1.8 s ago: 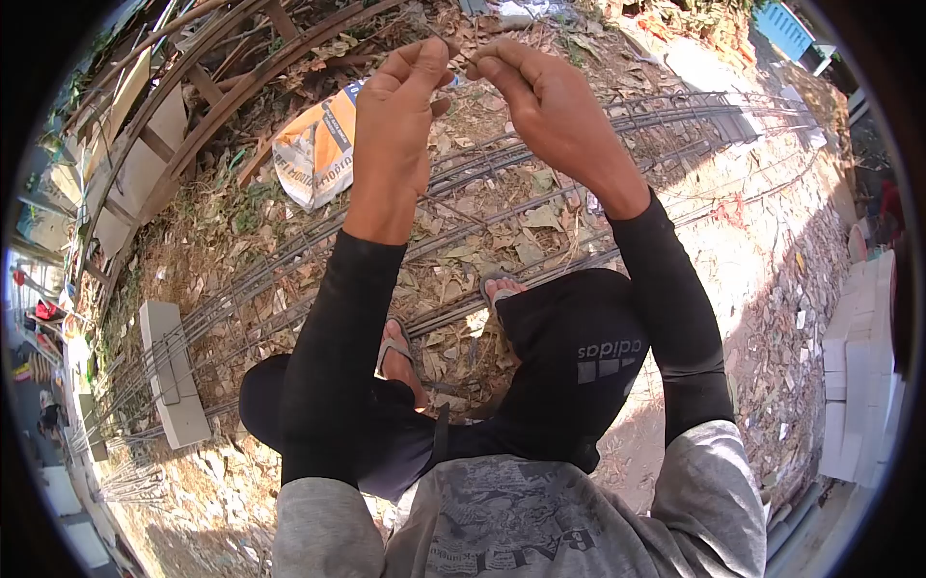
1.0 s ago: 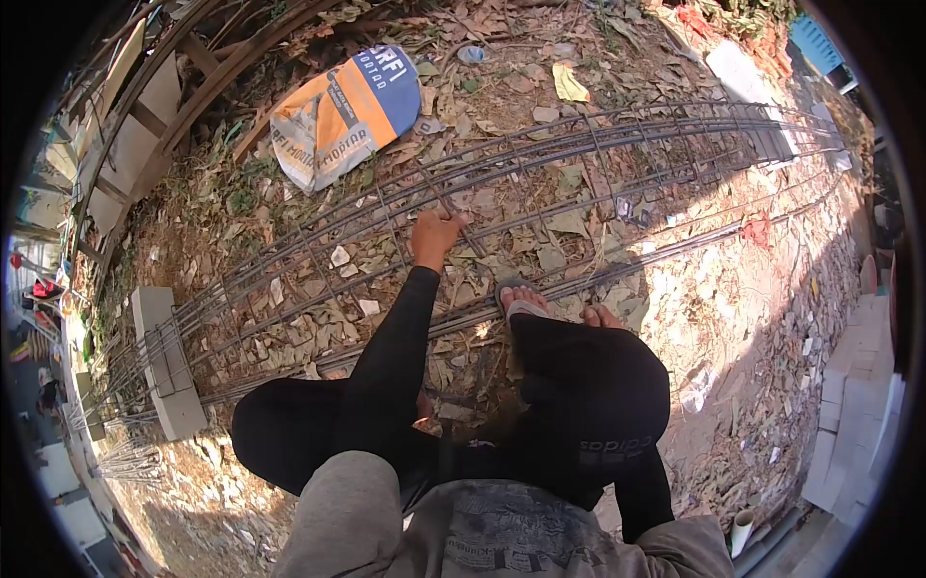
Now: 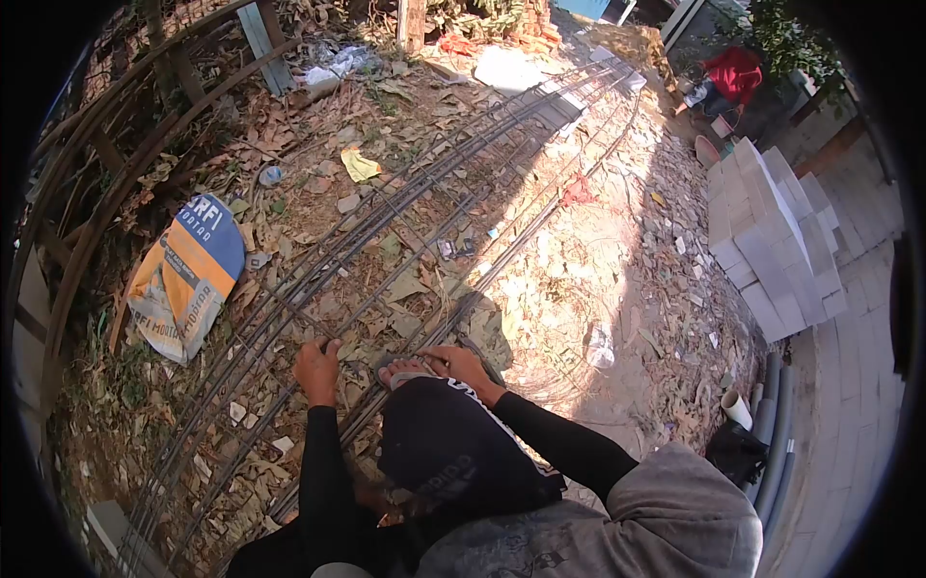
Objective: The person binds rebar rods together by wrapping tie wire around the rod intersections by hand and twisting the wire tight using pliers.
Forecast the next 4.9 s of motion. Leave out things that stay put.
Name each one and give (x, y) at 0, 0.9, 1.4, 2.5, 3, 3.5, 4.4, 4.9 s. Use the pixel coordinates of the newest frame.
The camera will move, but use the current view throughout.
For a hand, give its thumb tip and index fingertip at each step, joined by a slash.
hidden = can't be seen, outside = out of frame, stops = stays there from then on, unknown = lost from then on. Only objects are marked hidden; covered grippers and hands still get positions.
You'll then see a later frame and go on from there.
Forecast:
piece of thin tie wire: (319, 328) (339, 347) (342, 329) (328, 337) (336, 336) (337, 339) (341, 345) (345, 357)
right hand: (429, 360)/(421, 350) (427, 311)/(413, 304) (360, 310)/(355, 309) (322, 335)/(325, 326) (333, 332)/(342, 324) (340, 336)/(343, 337) (341, 344)/(346, 345) (369, 395)/(358, 387)

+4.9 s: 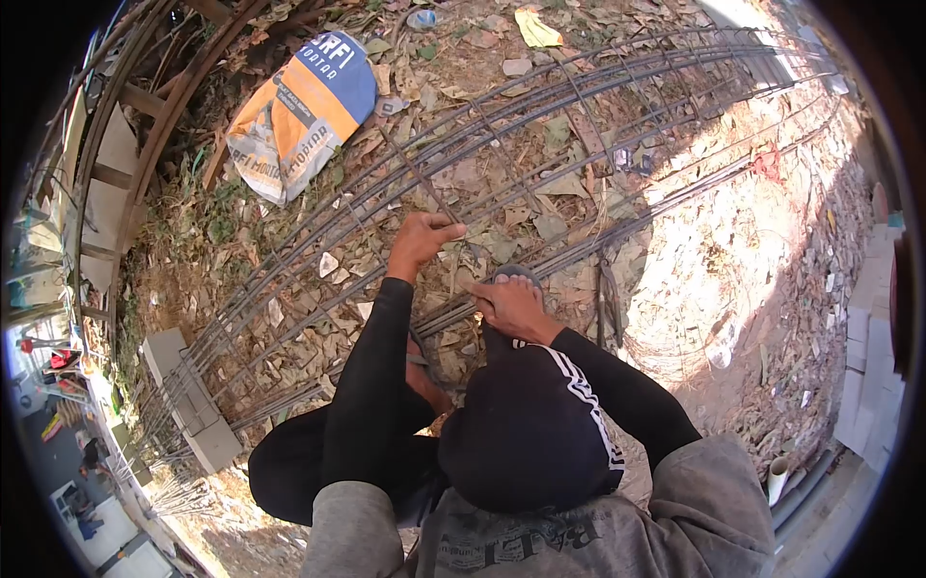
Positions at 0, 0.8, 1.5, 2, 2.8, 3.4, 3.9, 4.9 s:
long rebar cage: (431, 185) (405, 190) (385, 212) (390, 199) (427, 186) (424, 179) (430, 190) (437, 191)
piece of thin tie wire: (469, 249) hidden hidden hidden (459, 237) (468, 227) stops
right hand: (481, 301)/(473, 286) (436, 252)/(438, 240) (406, 201)/(411, 195) (425, 205)/(429, 203) (458, 239)/(476, 235) (471, 238)/(474, 237) (476, 237)/(477, 234) (577, 268)/(584, 260)

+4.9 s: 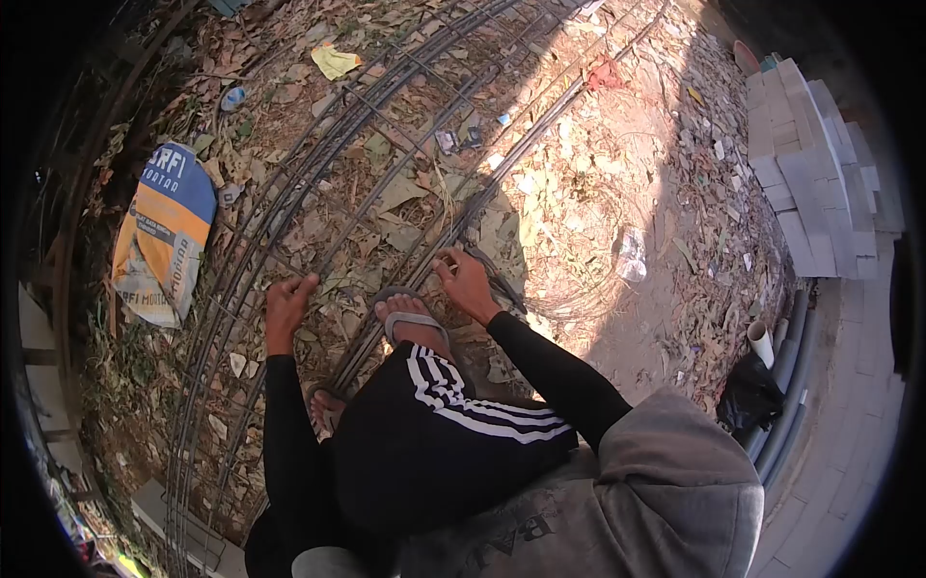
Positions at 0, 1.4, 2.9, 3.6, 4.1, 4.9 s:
long-handled metal pliers: (502, 286) (465, 313) (359, 294) (363, 293) (358, 301) (355, 297)
right hand: (436, 264)/(442, 253) (497, 341)/(477, 310) (376, 309)/(362, 285) (391, 316)/(399, 281) (375, 322)/(377, 323) (374, 314)/(374, 320)

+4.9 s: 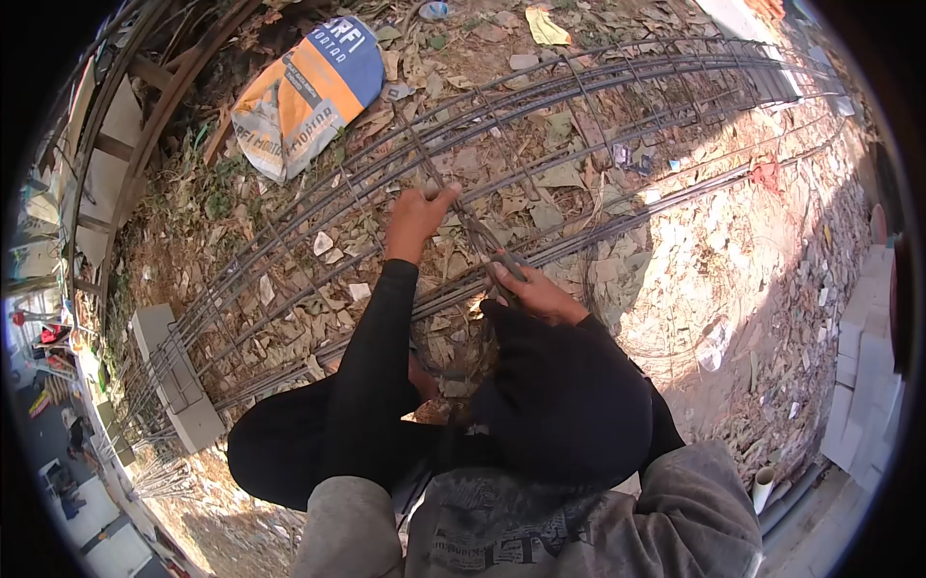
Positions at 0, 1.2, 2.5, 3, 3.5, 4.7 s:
long-handled metal pliers: (489, 246) (492, 244) (485, 250) (490, 246) (497, 248) (526, 263)
piece of thin tie wire: (459, 204) (461, 212) (461, 208) (459, 208) (461, 211) (492, 244)
left hand: (454, 187)/(442, 205) (459, 190)/(439, 214) (461, 192)/(440, 213) (460, 192)/(436, 216) (461, 192)/(440, 216) (481, 245)/(488, 255)
right hand: (496, 270)/(489, 275) (503, 269)/(496, 255) (486, 288)/(485, 264) (494, 279)/(502, 272) (509, 279)/(527, 247) (540, 292)/(527, 271)

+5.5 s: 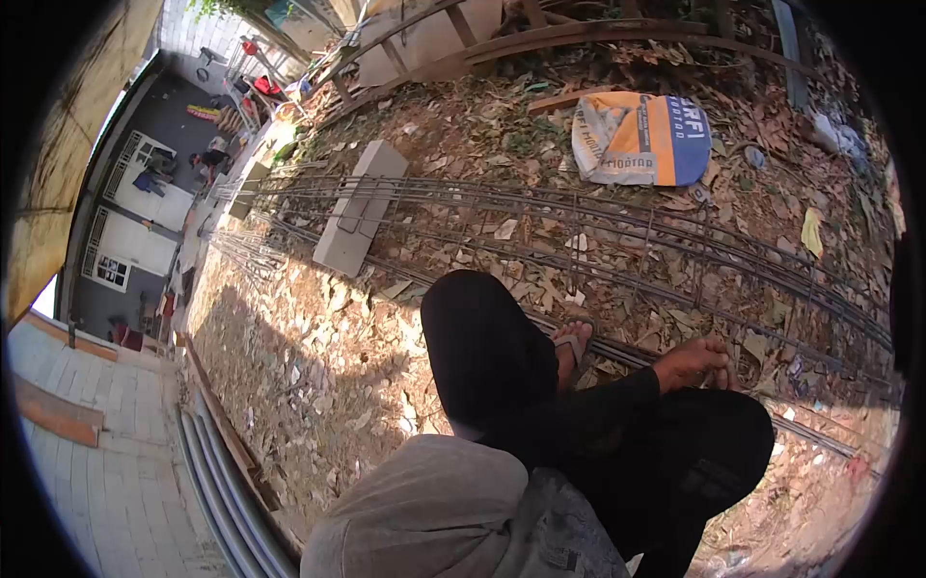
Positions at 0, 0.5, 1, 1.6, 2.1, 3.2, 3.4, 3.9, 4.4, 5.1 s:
piece of thin tie wire: hidden hidden hidden hidden hidden (759, 306) (745, 315) (759, 323) (773, 285) (757, 238)
left hand: (725, 352)/(727, 355) (716, 339)/(706, 343) (739, 337)/(738, 338) (690, 207)/(693, 179) (693, 232)/(710, 207) (713, 214)/(700, 222) stops
right hand: (721, 377)/(710, 380) (739, 359)/(734, 354) (764, 350)/(761, 335) (717, 309)/(728, 299) (708, 330)/(710, 326) (761, 308)/(762, 312) (750, 316)/(753, 322) (761, 319)/(764, 336) (772, 282)/(776, 303) (765, 245)/(760, 244)

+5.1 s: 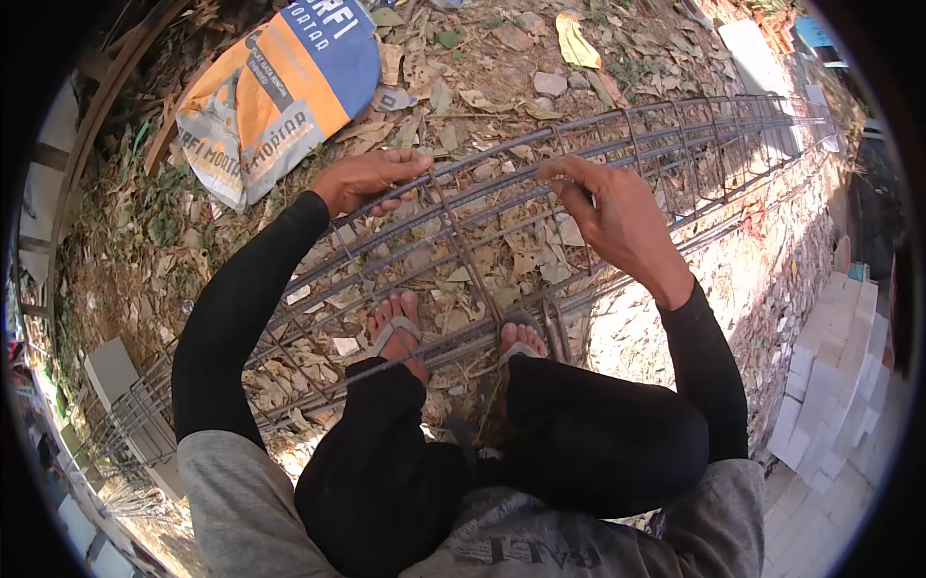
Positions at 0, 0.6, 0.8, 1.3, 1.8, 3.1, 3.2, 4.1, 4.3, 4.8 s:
long rebar cage: (466, 249) (458, 236) (460, 234) (461, 246) (460, 242) (456, 231) (456, 236) stops
piece of thin tie wire: (540, 178) (433, 157) (435, 160) (427, 168) (432, 172) (423, 162) (418, 166) (431, 190) stops
right hand: (563, 188)/(549, 184) (442, 138)/(438, 143) (438, 143)/(433, 146) (445, 179)/(445, 152) (433, 164)/(455, 163) (430, 134)/(433, 129) (424, 144)/(427, 141) (445, 228)/(447, 216) (437, 240)/(444, 226) (444, 240)/(439, 205)

